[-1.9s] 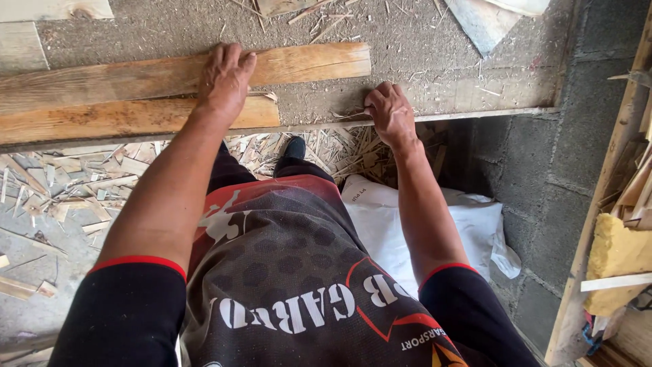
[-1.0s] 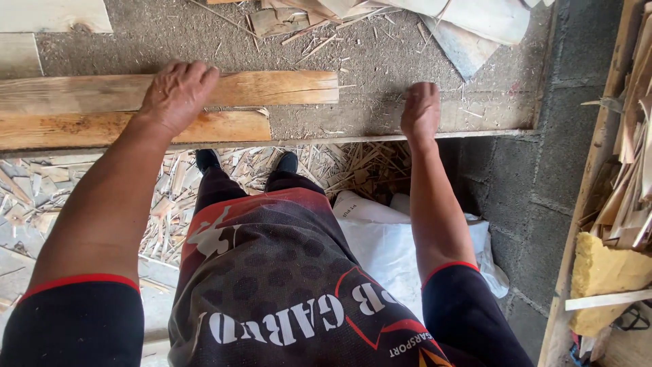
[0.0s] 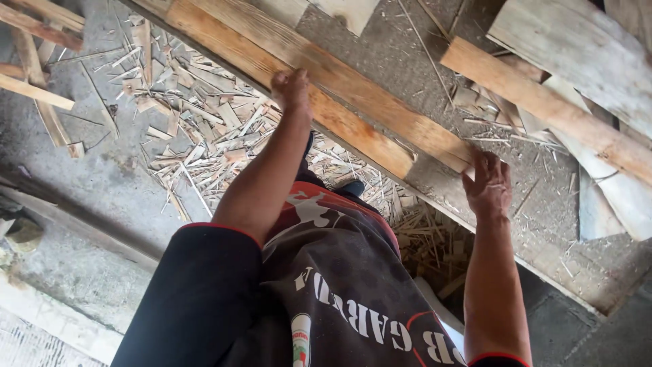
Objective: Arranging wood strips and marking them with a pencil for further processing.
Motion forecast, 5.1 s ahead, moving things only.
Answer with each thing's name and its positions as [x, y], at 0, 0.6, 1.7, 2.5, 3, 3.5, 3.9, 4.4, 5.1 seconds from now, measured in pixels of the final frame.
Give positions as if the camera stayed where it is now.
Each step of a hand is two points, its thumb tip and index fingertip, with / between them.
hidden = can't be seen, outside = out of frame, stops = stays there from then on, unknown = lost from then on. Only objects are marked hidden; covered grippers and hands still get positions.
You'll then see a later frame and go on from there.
long brown wood strip with split end: [331, 74] [312, 64] [325, 45] [344, 51] [322, 51] [297, 57] stops
orange wooden straightedge strip: [555, 112] [555, 112] [555, 112] [574, 129] [589, 191] [461, 122] [455, 119] [458, 118] [457, 112]
left hand: [304, 68]/[288, 67] [296, 63]/[295, 65] [266, 22]/[267, 29] [381, 107]/[383, 98] [417, 126]/[438, 120] [407, 128]/[427, 119] [420, 132]/[443, 113] [423, 135]/[444, 110] [424, 140]/[442, 110]
right hand: [463, 176]/[475, 148] [460, 180]/[474, 151] [436, 149]/[457, 127] [528, 124]/[525, 120] [509, 204]/[512, 207] [403, 177]/[435, 176] [396, 174]/[432, 169] [394, 174]/[436, 167] [402, 156]/[442, 150]

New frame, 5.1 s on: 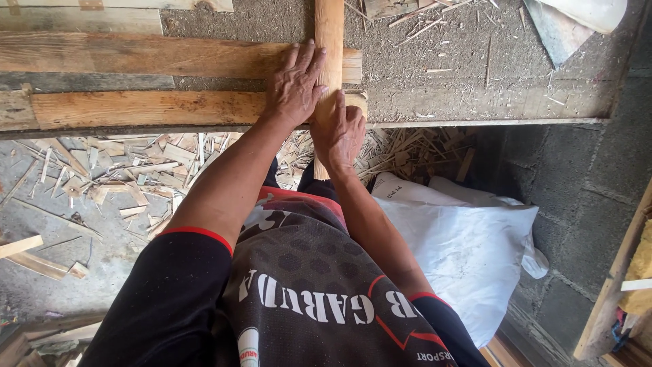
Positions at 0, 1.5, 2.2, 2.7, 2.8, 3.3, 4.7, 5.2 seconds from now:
orange wooden straightedge strip: [328, 46] outside outside outside outside outside [345, 20] [345, 20]
left hand: [325, 87]/[321, 46] outside outside [0, 58]/outside outside [3, 11]/outside [179, 70]/[114, 45] [198, 58]/[133, 29]
right hand: [310, 120]/[343, 91] [386, 169]/[401, 155] [338, 108]/[353, 87] [284, 102]/[294, 76] [278, 102]/[285, 71] [290, 105]/[324, 71] outside outside

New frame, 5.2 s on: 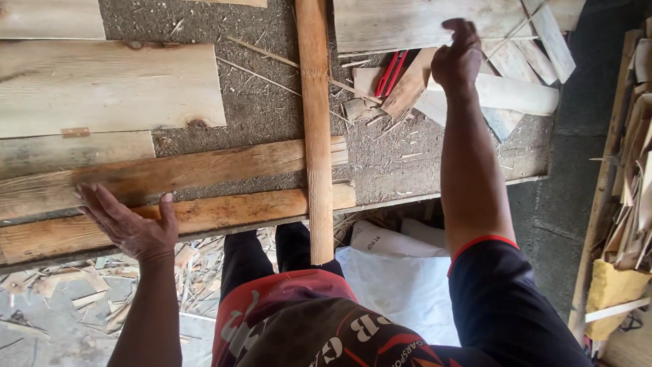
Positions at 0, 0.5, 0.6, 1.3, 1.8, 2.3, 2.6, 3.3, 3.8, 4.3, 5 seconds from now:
long brown wood strip with split end: [163, 174] [163, 174] [163, 174] [127, 162] [125, 167] [134, 184] [136, 198] [158, 244] stops
orange wooden straightedge strip: [316, 102] [316, 102] [316, 102] [296, 117] [314, 129] [302, 139] [294, 138] [299, 147] [300, 152] [290, 150] [295, 159]
red utility knife: [391, 73] [378, 75] [374, 77] [314, 232] [326, 239] [315, 241] [312, 241] [314, 239] [318, 241] [330, 224] [322, 220]
left hand: [166, 196]/[95, 187] [168, 200]/[100, 193] [167, 201]/[97, 193] [197, 205]/[181, 183] [183, 190]/[213, 171] [167, 205]/[211, 182] [167, 205]/[210, 189] [290, 182]/[301, 163] [304, 196]/[300, 165] [288, 173]/[283, 151] [297, 202]/[291, 171]
right hand: [449, 52]/[444, 29] [382, 70]/[401, 53] [380, 82]/[394, 62] [295, 266]/[322, 224] [307, 266]/[331, 231] [301, 269]/[323, 233] [301, 269]/[320, 234] [299, 266]/[320, 229] [303, 263]/[326, 232] [326, 240]/[331, 222] [313, 237]/[327, 228]

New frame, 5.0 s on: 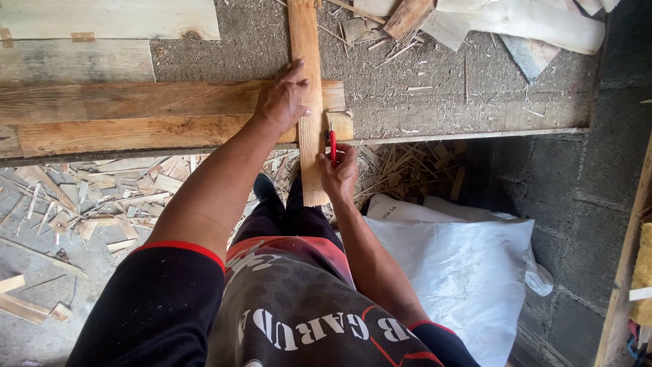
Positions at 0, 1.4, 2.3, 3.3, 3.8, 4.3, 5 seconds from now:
red utility knife: [332, 143] [328, 142] [329, 143] [333, 139] [334, 139] [339, 120] [331, 101]
left hand: [307, 116]/[304, 83] [305, 113]/[301, 83] [308, 111]/[304, 83] [310, 111]/[306, 80] [312, 107]/[307, 80] [307, 82]/[305, 77] [312, 82]/[307, 53]
right hand: [321, 154]/[336, 148] [315, 154]/[331, 147] [315, 153]/[333, 147] [323, 152]/[337, 144] [324, 152]/[337, 142] [338, 132]/[345, 111] [336, 108]/[332, 92]

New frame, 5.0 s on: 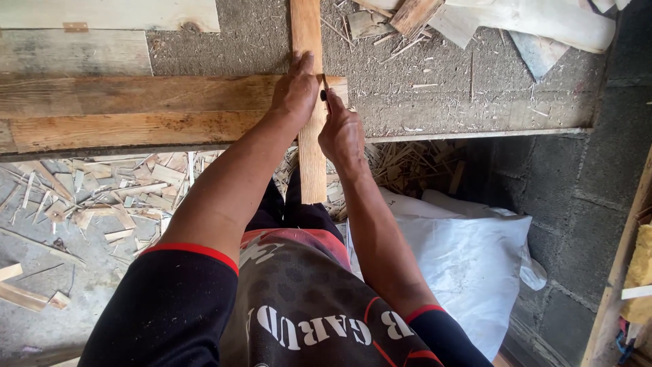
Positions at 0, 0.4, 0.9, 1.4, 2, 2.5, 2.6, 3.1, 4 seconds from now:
red utility knife: [329, 102] [331, 113] [332, 125] [338, 142] [332, 107] [336, 119] [336, 121] [336, 130] [344, 145]
left hand: [309, 82]/[305, 52] [305, 85]/[307, 54] [304, 87]/[309, 66] [302, 87]/[308, 67] [315, 83]/[309, 56] [313, 92]/[314, 73] [318, 94]/[316, 85] [308, 93]/[314, 101] [314, 92]/[315, 98]
right hand: [334, 110]/[330, 93] [335, 118]/[330, 101] [334, 135]/[333, 115] [342, 144]/[338, 129] [337, 113]/[333, 95] [341, 125]/[334, 109] [341, 129]/[336, 111] [338, 138]/[337, 119] [344, 148]/[341, 131]

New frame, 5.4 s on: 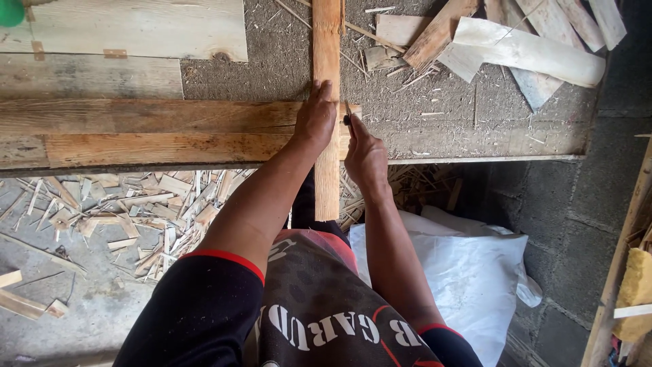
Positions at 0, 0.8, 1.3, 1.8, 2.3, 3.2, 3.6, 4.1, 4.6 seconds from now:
long brown wood strip with split end: [186, 116] [186, 116] [186, 116] [186, 116] [186, 116] [173, 94] [165, 80] [156, 77] [146, 78]
orange wooden straightedge strip: [326, 87] [326, 87] [326, 87] [326, 87] [329, 84] [402, 31] [413, 29] [403, 32] [403, 32]
red utility knife: [352, 126] [346, 144] [349, 145] [346, 154] [357, 162] [450, 127] [487, 112] [404, 93] [322, 100]
left hand: [331, 105]/[326, 98] [320, 109]/[322, 97] [323, 107]/[325, 107] [322, 111]/[322, 117] [319, 106]/[324, 98] [286, 119]/[298, 87] [278, 108]/[294, 76] [302, 101]/[313, 86] [300, 95]/[307, 73]
right hand: [356, 132]/[353, 117] [350, 151]/[347, 133] [351, 149]/[349, 133] [349, 156]/[345, 142] [354, 187]/[349, 158] [434, 142]/[446, 115] [466, 127]/[488, 103] [397, 120]/[404, 90] [324, 116]/[324, 92]

